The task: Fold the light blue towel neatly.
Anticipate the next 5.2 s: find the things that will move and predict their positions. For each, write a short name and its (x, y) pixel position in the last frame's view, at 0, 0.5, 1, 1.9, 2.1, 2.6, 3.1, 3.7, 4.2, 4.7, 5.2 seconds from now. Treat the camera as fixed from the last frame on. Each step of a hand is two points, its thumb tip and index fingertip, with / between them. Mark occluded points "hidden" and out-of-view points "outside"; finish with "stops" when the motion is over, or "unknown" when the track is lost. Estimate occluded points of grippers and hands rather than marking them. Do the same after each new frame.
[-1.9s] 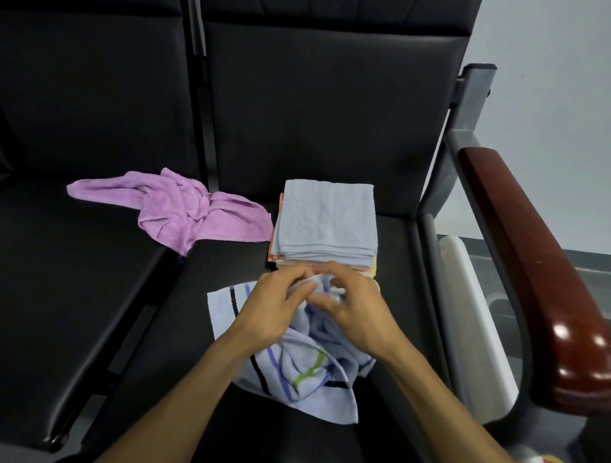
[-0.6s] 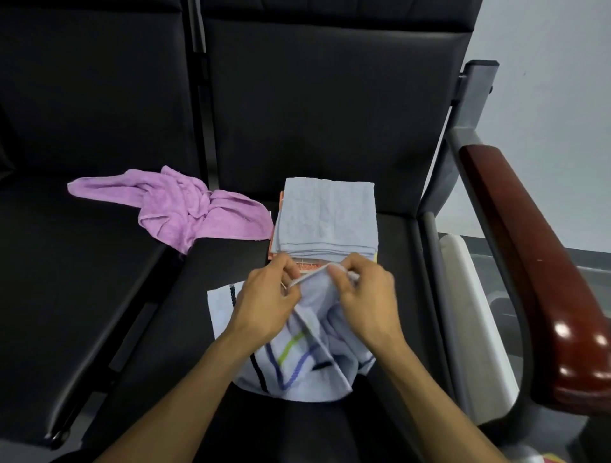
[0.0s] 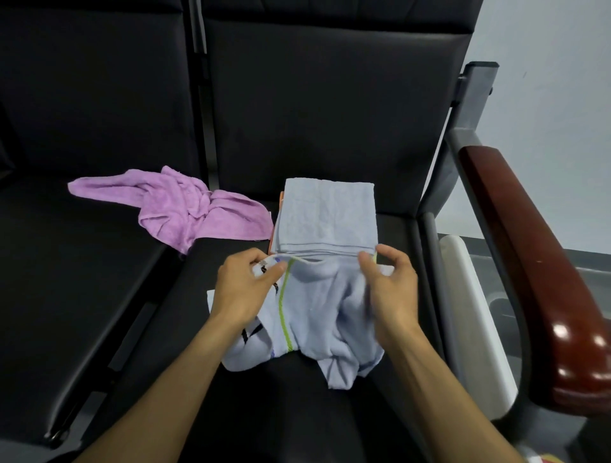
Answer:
light blue striped towel: (310, 310) (305, 321) (301, 325) (287, 313) (284, 315) (278, 313) (278, 309) (271, 300) (289, 307) (269, 334) (274, 312)
left hand: (282, 262)/(274, 274) (294, 274)/(305, 264) (301, 270)/(304, 269) (254, 262)/(265, 264) (236, 263)/(241, 272) (210, 267)/(220, 268) (197, 264)/(206, 265) (173, 245)/(182, 241) (95, 171)/(116, 175) outside outside
right hand: (363, 250)/(372, 247) (327, 287)/(302, 271) (306, 274)/(317, 283) (328, 288)/(348, 300) (335, 295)/(367, 310) (376, 303)/(385, 311) (389, 303)/(394, 312) (392, 290)/(401, 293) (459, 253)/(492, 263) outside outside

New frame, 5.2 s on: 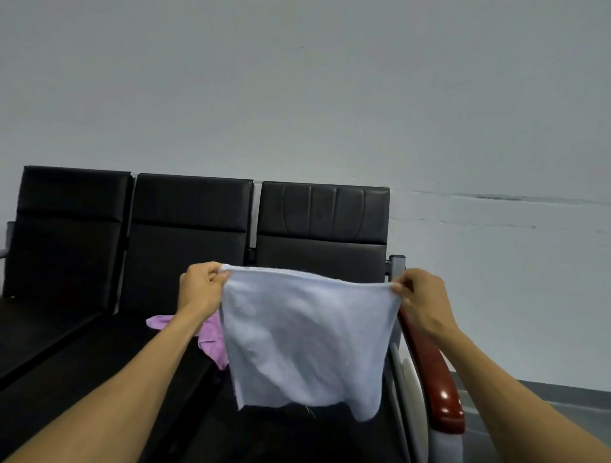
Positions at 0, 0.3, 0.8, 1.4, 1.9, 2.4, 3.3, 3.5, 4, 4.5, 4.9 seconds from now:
light blue striped towel: (307, 339) (308, 347) (313, 418) (308, 454) (303, 454) (304, 459) outside outside outside (288, 458) (289, 449)
left hand: (224, 270)/(228, 277) (227, 276)/(230, 285) (232, 324)/(238, 334) (253, 368)/(254, 376) (289, 383)/(290, 386) (308, 390)/(304, 393) (310, 407)/(306, 402) (309, 410)/(307, 404) (274, 398)/(277, 391) (273, 389)/(275, 382) (275, 380)/(277, 374)
right hand: (399, 281)/(397, 289) (410, 284)/(406, 291) (403, 327)/(399, 330) (370, 370)/(369, 373) (329, 377)/(330, 383) (310, 388)/(309, 391) (319, 411)/(311, 393) (322, 411)/(319, 405) (332, 398)/(331, 393) (322, 397)/(334, 403) (331, 385)/(330, 372)

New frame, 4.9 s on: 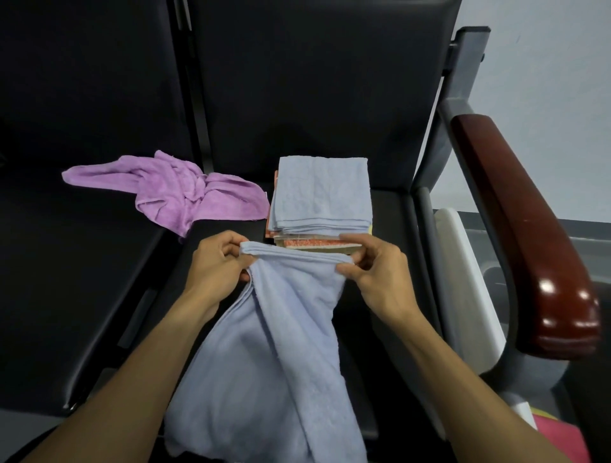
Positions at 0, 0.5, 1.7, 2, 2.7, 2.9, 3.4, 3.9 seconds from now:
light blue striped towel: (275, 353) (277, 347) outside (314, 388) (305, 351) (303, 350) (302, 348) (308, 336)
left hand: (252, 259)/(253, 251) (216, 173)/(228, 160) (160, 161)/(174, 192) (247, 247)/(252, 273) (265, 228)/(283, 249) (274, 260)/(276, 264) (270, 300)/(271, 277) (273, 331)/(284, 286)
right hand: (338, 266)/(338, 247) (389, 175)/(394, 196) (544, 158)/(521, 179) (402, 248)/(403, 260) (359, 236)/(360, 260) (349, 267)/(355, 268) (340, 307)/(334, 284) (347, 326)/(335, 283)

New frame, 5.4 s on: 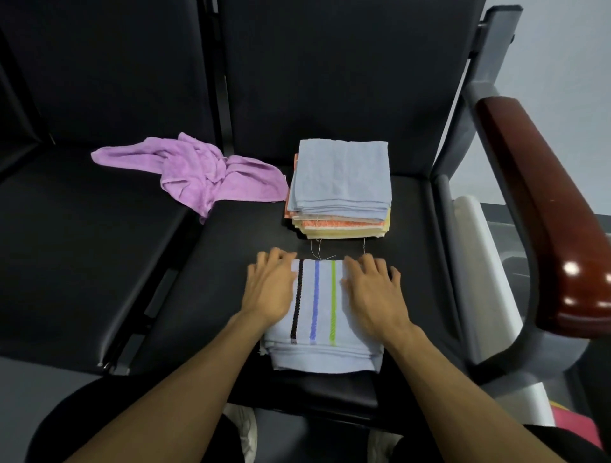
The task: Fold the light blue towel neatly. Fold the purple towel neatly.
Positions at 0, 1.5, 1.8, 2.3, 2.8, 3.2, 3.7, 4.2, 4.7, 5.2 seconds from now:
light blue striped towel: (322, 313) (343, 168) (341, 172) stops
purple towel: (197, 171) (197, 171) (197, 171) (197, 171) (197, 171) (197, 171) (191, 191) (208, 235) (225, 235) (219, 223)
left hand: (296, 267)/(294, 245) (311, 170)/(320, 117) (313, 170)/(310, 145) (332, 171)/(327, 149) (254, 182)/(255, 164) (230, 209)/(231, 193) (244, 227)/(248, 223) (324, 254)/(328, 262) (324, 233)/(323, 241) (331, 247)/(333, 252)
right hand: (343, 276)/(348, 255) (381, 161)/(370, 114) (374, 169)/(377, 159) (346, 170)/(352, 149) (277, 171)/(271, 163) (250, 219)/(249, 196) (256, 225)/(255, 216) (355, 248)/(370, 263) (375, 241)/(386, 260) (325, 246)/(324, 239)

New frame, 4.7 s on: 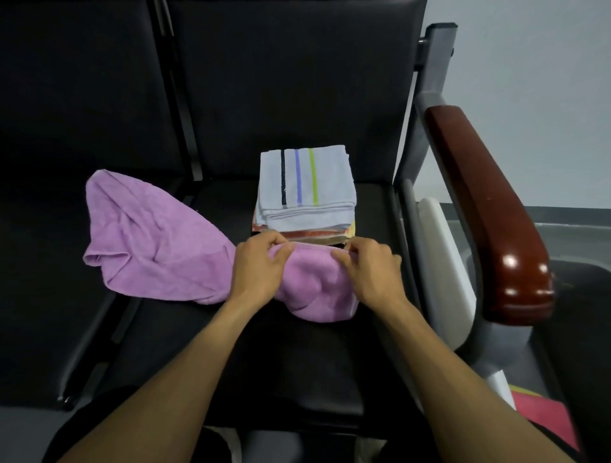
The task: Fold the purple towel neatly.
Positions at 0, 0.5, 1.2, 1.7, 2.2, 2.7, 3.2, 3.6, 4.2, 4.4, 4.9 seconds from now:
purple towel: (191, 253) (182, 241) (199, 255) (210, 260) (245, 244) (244, 259) (280, 287) (288, 288) (281, 269) (280, 266) (290, 270)
left hand: (287, 244)/(287, 251) (294, 257)/(296, 262) (291, 255)/(287, 259) (285, 254)/(284, 260) (290, 264)/(288, 269) (303, 275)/(292, 266) (282, 254)/(289, 249) (310, 260)/(299, 258) (270, 238)/(267, 248) (263, 233)/(265, 233) (294, 245)/(296, 248)
right hand: (337, 248)/(349, 266) (286, 256)/(287, 249) (313, 253)/(315, 261) (321, 236)/(325, 259) (336, 228)/(335, 237) (320, 228)/(320, 245) (291, 275)/(284, 251) (315, 244)/(323, 266) (325, 228)/(324, 237) (322, 252)/(326, 221) (304, 242)/(296, 240)

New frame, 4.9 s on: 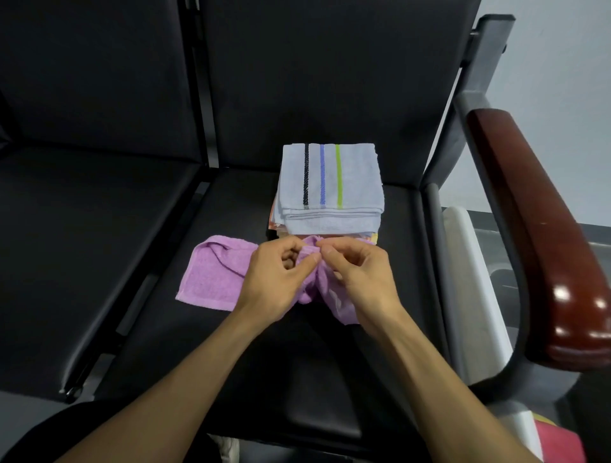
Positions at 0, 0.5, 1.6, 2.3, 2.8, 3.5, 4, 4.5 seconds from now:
purple towel: (307, 277) (302, 282) (291, 285) (293, 288) (294, 294) (278, 297) (277, 294) (280, 289)
left hand: (316, 252)/(317, 256) (306, 253)/(317, 250) (249, 253)/(248, 256) (213, 245)/(210, 257) (194, 245)/(197, 253) (168, 244)/(174, 248) (163, 241)/(170, 241) (156, 234)/(164, 231)
right hand: (326, 250)/(318, 247) (322, 248)/(327, 253) (333, 275)/(351, 281) (352, 283)/(385, 298) (377, 272)/(421, 293) (391, 280)/(398, 287) (387, 279)/(396, 284) (409, 252)/(401, 257)

